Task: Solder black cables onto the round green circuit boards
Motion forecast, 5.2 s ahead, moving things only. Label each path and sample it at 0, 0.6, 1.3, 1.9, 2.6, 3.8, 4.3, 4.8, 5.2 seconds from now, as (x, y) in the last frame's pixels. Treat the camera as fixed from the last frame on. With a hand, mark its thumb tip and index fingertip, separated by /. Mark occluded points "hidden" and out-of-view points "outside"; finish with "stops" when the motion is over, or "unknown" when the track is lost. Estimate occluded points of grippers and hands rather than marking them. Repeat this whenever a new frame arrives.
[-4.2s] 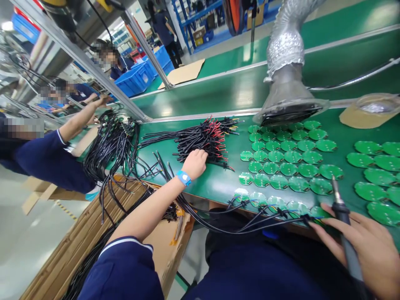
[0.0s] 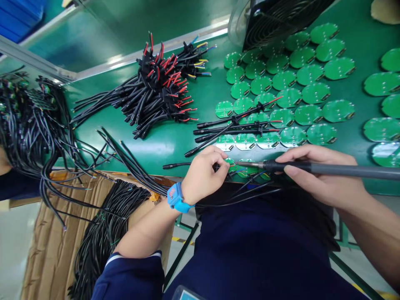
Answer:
soldering iron: (322, 169) (321, 167) (324, 165) (320, 168) (353, 171) (367, 172) outside (392, 174) (376, 173)
short black cable with red wire: (194, 164) (194, 165) (196, 166) (197, 170) (200, 175) (201, 172) stops
short black cable with red wire: (219, 134) (219, 134) (219, 134) (219, 134) (219, 134) (219, 134) (221, 126) (225, 119) (218, 162)
left hand: (228, 164)/(227, 171) (227, 166)/(227, 172) (229, 164)/(226, 173) (231, 165)/(227, 171) (234, 166)/(230, 175) (234, 170)/(231, 177) (242, 116)/(236, 120) (233, 121)/(233, 120) (254, 161)/(253, 161)
right hand: (285, 167)/(280, 161) (291, 165)/(285, 160) (293, 164)/(288, 159) (285, 168)/(279, 163) (315, 171)/(329, 158) (334, 175)/(349, 167) (346, 166)/(373, 154) (339, 167)/(344, 157) (325, 169)/(322, 161)

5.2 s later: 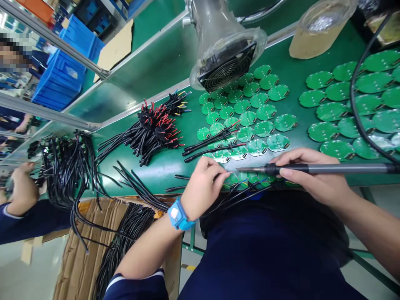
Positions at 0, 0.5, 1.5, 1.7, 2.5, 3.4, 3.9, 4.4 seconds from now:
soldering iron: (312, 169) (309, 170) (304, 169) (304, 170) (302, 169) (306, 170) (327, 171) hidden
short black cable with red wire: (216, 150) (216, 150) (216, 150) (216, 150) (216, 150) (216, 150) (216, 150) (219, 162)
left hand: (225, 172)/(225, 172) (231, 176)/(230, 178) (232, 179)/(231, 179) (232, 180)/(232, 181) (232, 179)/(232, 182) (233, 178)/(231, 181) (235, 174)/(232, 176) (248, 160)/(247, 161)
right hand: (278, 171)/(277, 164) (271, 174)/(271, 169) (277, 173)/(278, 168) (275, 176)/(276, 170) (280, 174)/(280, 169) (278, 174)/(279, 170) (307, 172)/(314, 165) unknown

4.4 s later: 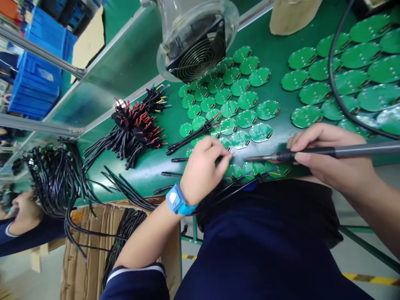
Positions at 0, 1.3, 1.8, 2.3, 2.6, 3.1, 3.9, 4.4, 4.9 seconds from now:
soldering iron: hidden (319, 153) (314, 158) (315, 158) (324, 153) (338, 158) (363, 164) (365, 163) (368, 162)
short black cable with red wire: (203, 159) (205, 168) (206, 167) (206, 167) (206, 170) (199, 173) stops
short black cable with red wire: (194, 138) (194, 138) (194, 138) (194, 138) (194, 138) (194, 138) (221, 171) stops
left hand: (231, 155)/(231, 156) (235, 170)/(234, 173) (236, 171)/(238, 174) (236, 170)/(236, 176) (236, 170)/(236, 176) (232, 154)/(229, 157) (260, 169)/(258, 173) (258, 168)/(256, 174) (257, 168)/(255, 173)

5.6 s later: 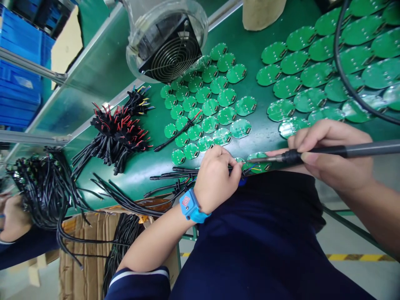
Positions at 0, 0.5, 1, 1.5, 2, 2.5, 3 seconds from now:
soldering iron: (331, 152) (334, 151) outside (383, 161) (376, 160) (392, 153) (389, 159)
short black cable with red wire: (179, 133) (179, 133) (202, 154) (220, 164) stops
left hand: (239, 164)/(237, 169) (221, 141)/(216, 144) (228, 138)/(230, 138) (263, 160)/(260, 163) (263, 159)/(259, 164) (263, 163)/(259, 166) (262, 164)/(259, 170)
right hand: (298, 156)/(305, 152) (294, 149)/(302, 141) (345, 154)/(360, 147) (331, 160)/(338, 154) (328, 161)/(338, 155) (349, 152)/(359, 150) (337, 160)/(345, 156)

